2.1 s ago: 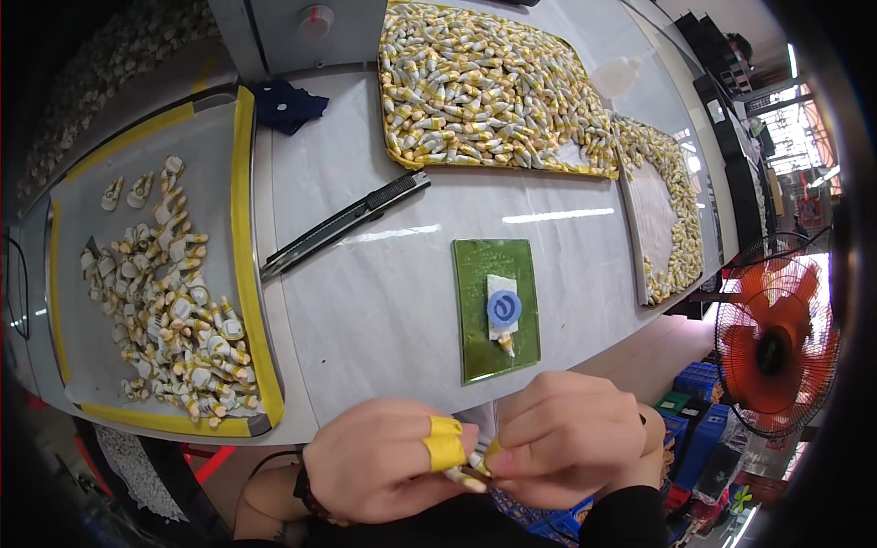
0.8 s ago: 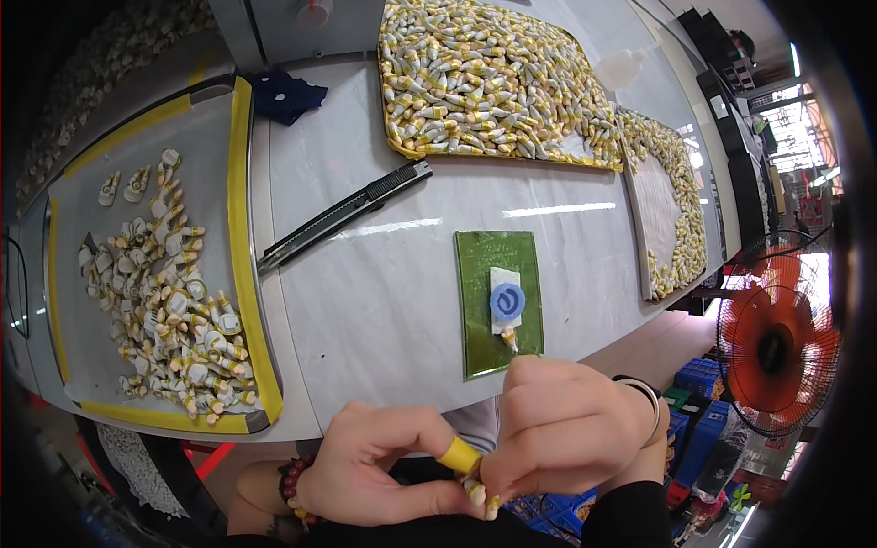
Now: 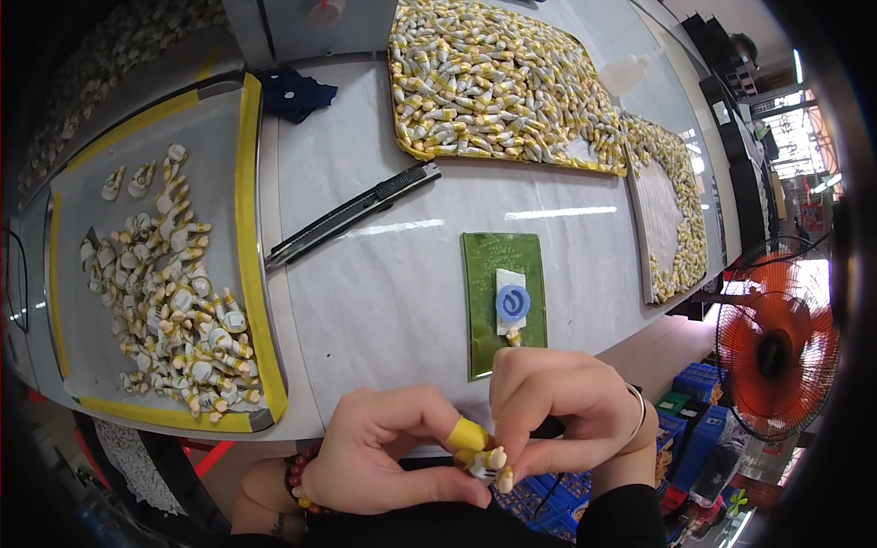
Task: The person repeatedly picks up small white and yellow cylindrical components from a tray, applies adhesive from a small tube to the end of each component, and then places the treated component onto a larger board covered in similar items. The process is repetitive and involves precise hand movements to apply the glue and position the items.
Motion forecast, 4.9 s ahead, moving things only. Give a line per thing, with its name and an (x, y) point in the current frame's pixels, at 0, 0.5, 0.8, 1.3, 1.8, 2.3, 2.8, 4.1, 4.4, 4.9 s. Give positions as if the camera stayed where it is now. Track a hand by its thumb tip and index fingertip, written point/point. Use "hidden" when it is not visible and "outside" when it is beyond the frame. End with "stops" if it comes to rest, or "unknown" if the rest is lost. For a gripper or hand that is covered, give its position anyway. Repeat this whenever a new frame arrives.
white and yellow figurine body: (486, 466) (505, 472) (209, 422) hidden hidden hidden hidden hidden hidden hidden
white and yellow figurine body: hidden hidden hidden hidden (63, 93) (405, 504) (391, 474) (435, 452) (456, 458) (463, 472)
white and yellow figurine leg: hidden hidden hidden hidden hidden hidden hidden (526, 315) (522, 424) (468, 456)
left hand: (474, 496)/(474, 452) (489, 503)/(482, 463) (237, 463)/(208, 424) (142, 79)/(138, 56) (66, 81)/(92, 95) (405, 516)/(446, 510) (359, 488)/(442, 479) (417, 471)/(463, 433) (434, 457)/(479, 446) (443, 460)/(485, 471)
right hand: (509, 477)/(502, 458) (520, 481)/(513, 460) (537, 473)/(563, 450) (538, 477)/(567, 463) (631, 376)/(661, 373) (567, 157)/(567, 150) (604, 163)/(604, 158) (562, 333)/(543, 307) (550, 411)/(539, 392) (497, 459)/(481, 459)

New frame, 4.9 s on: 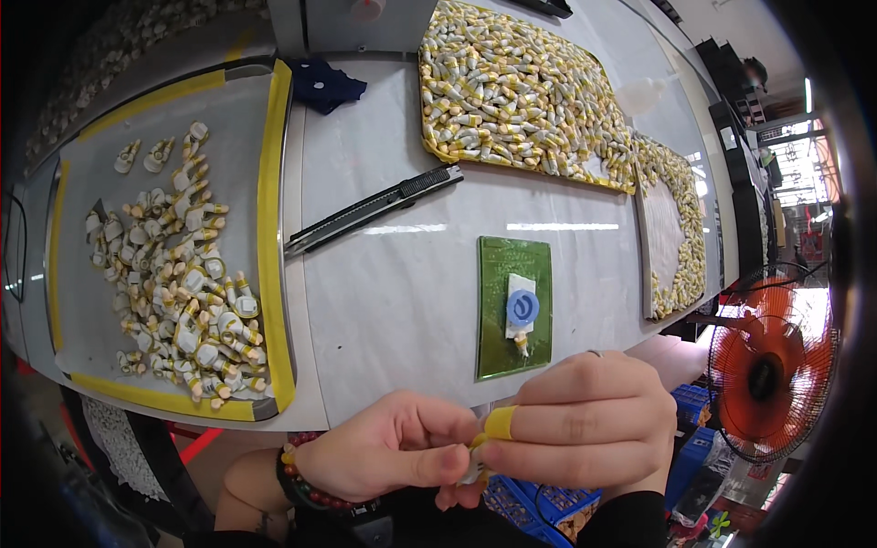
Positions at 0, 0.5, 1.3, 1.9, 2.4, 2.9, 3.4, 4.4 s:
white and yellow figurine body: (471, 469) (476, 454) (448, 479) (447, 476) (439, 481) (459, 478) (469, 487) (467, 476)
white and yellow figurine leg: (480, 452) (498, 461) (470, 497) (468, 495) (466, 499) (488, 490) (497, 494) (474, 501)
white and yellow figurine leg: hidden hidden hidden hidden (528, 323) (503, 459) (490, 474) (455, 488)
left hand: (455, 455)/(490, 469) (482, 491)/(484, 435) (464, 509)/(457, 454) (460, 517)/(456, 452) (450, 515)/(445, 454) (467, 498)/(485, 447) (480, 500)/(474, 469) (461, 505)/(467, 456)
right hand: (507, 456)/(493, 454) (528, 464)/(511, 450) (700, 230)/(702, 216) (673, 254)/(672, 243) (559, 345)/(550, 320) (516, 451)/(538, 448) (491, 469)/(518, 467) (496, 492)/(508, 468)

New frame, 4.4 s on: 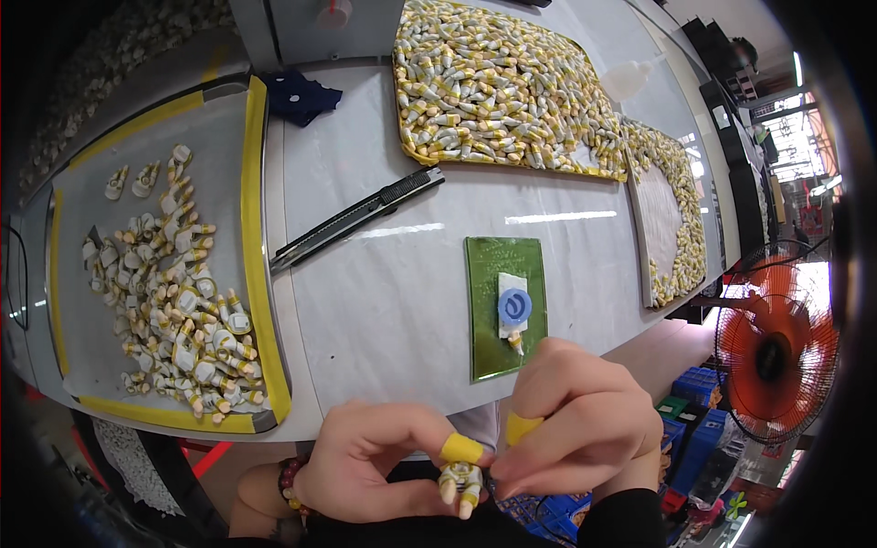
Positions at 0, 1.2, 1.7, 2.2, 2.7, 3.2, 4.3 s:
white and yellow figurine body: hidden hidden hidden (130, 507) (331, 485) (392, 457) (419, 463)
white and yellow figurine leg: hidden hidden hidden hidden hidden (528, 301) (511, 445)
left hand: (454, 508)/(459, 458) (129, 299)/(118, 217) (238, 42)/(241, 6) (173, 539)/(168, 472) (371, 506)/(391, 488) (437, 477)/(446, 459) (425, 513)/(433, 434)
right hand: (487, 493)/(497, 470) (523, 471)/(557, 437) (599, 412)/(619, 401) (599, 159)/(606, 148) (590, 185)/(597, 169) (555, 318)/(546, 295) (514, 439)/(529, 429)

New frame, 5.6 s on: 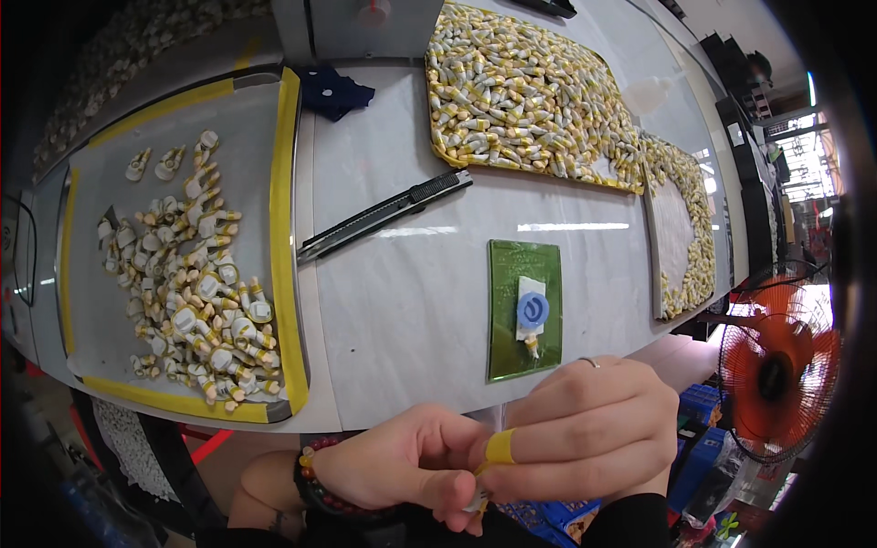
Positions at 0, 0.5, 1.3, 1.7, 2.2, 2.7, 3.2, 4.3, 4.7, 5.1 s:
white and yellow figurine body: (474, 500) (482, 490) (487, 510) (486, 495) (484, 488) (490, 483) (487, 477) (489, 473) (492, 470) (483, 464)
white and yellow figurine leg: hidden hidden (498, 477) (500, 475) (502, 472) (506, 462) (505, 455) (507, 448) (509, 447) (498, 478)
left hand: (465, 484)/(495, 488) (471, 471)/(494, 482) (478, 499)/(515, 488) (464, 482)/(492, 509) (451, 456)/(467, 511) (471, 458)/(480, 510) (444, 450)/(471, 499) (460, 420)/(472, 514) (468, 435)/(487, 506) (490, 495)/(493, 441)
right hand: (518, 474)/(497, 474) (512, 463)/(498, 458) (512, 472)/(486, 453) (516, 466)/(508, 464) (510, 474)/(516, 460) (499, 455)/(530, 444) (504, 450)/(528, 438) (502, 455)/(522, 429) (497, 451)/(524, 429) (522, 476)/(514, 473)

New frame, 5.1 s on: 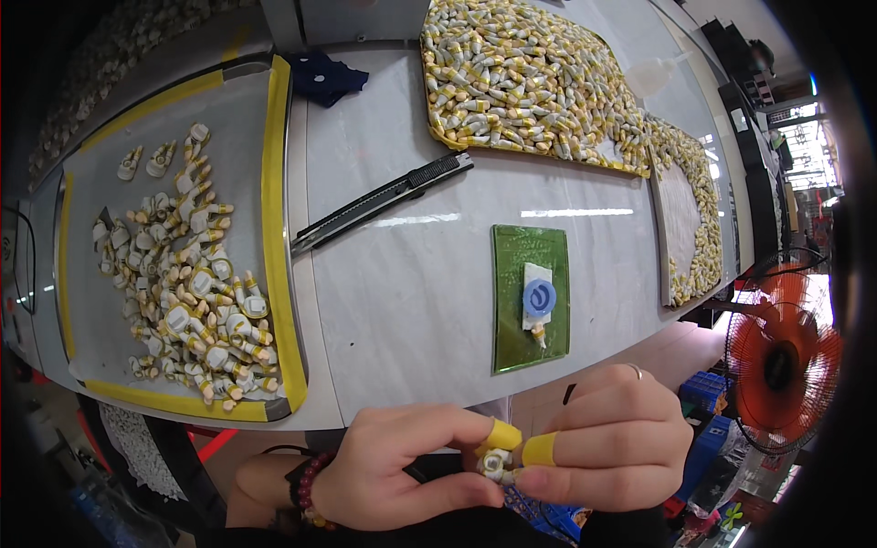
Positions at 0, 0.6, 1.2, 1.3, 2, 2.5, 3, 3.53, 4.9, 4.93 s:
white and yellow figurine body: (493, 463) (494, 497) (482, 495) (467, 503) (422, 509) (444, 497) (457, 495) (477, 496) (464, 459) (465, 461)
white and yellow figurine leg: (510, 478) (524, 509) (505, 509) (485, 525) (417, 530) (460, 521) (485, 509) (504, 505) (483, 480) (481, 483)
white and yellow figurine leg: hidden hidden hidden hidden hidden (554, 314) (568, 390) (499, 485) (463, 480) (461, 481)
left hand: (501, 495)/(504, 439) (511, 510)/(517, 467) (492, 530)/(501, 466) (469, 545)/(491, 477) (386, 543)/(444, 490) (434, 547)/(473, 475) (465, 512)/(478, 469) (487, 509)/(490, 471) (482, 478)/(477, 438) (478, 486)/(474, 442)
right hand: (535, 476)/(526, 474) (527, 521)/(562, 513) (580, 455)/(583, 456) (663, 357)/(682, 342) (689, 272)/(698, 262) (582, 333)/(577, 311) (573, 388)/(583, 382) (505, 484)/(522, 476) (495, 478)/(519, 467) (497, 480)/(518, 467)

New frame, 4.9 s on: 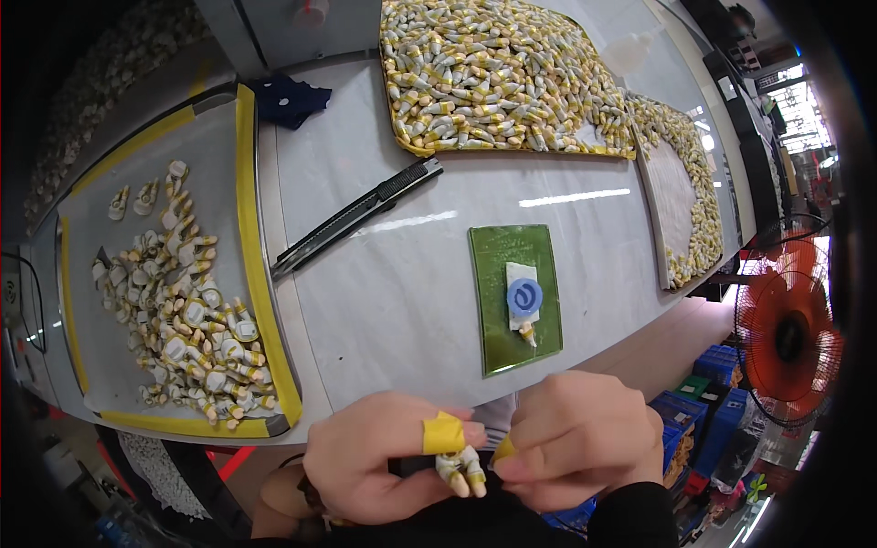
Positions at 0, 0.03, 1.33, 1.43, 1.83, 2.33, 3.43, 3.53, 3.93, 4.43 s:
white and yellow figurine body: hidden hidden hidden hidden hidden hidden (410, 503) (415, 497) (423, 469) (431, 455)
white and yellow figurine leg: hidden hidden hidden hidden hidden hidden (595, 117) (606, 123) (565, 319) (541, 300)
left hand: (477, 479)/(465, 441) (473, 486)/(462, 445) (175, 388)/(141, 319) (208, 407)/(194, 334) (113, 302)/(99, 232) (107, 129)/(93, 121) (388, 529)/(430, 478) (385, 526)/(433, 478) (404, 502)/(438, 442) (405, 482)/(444, 430)
right hand: (486, 479)/(506, 469) (488, 481)/(505, 469) (523, 477)/(549, 456) (529, 471)/(555, 457) (533, 453)/(558, 447) (559, 434)/(580, 437) (607, 127)/(618, 126) (617, 130)/(625, 130) (579, 316)/(573, 307) (573, 315)/(561, 299)

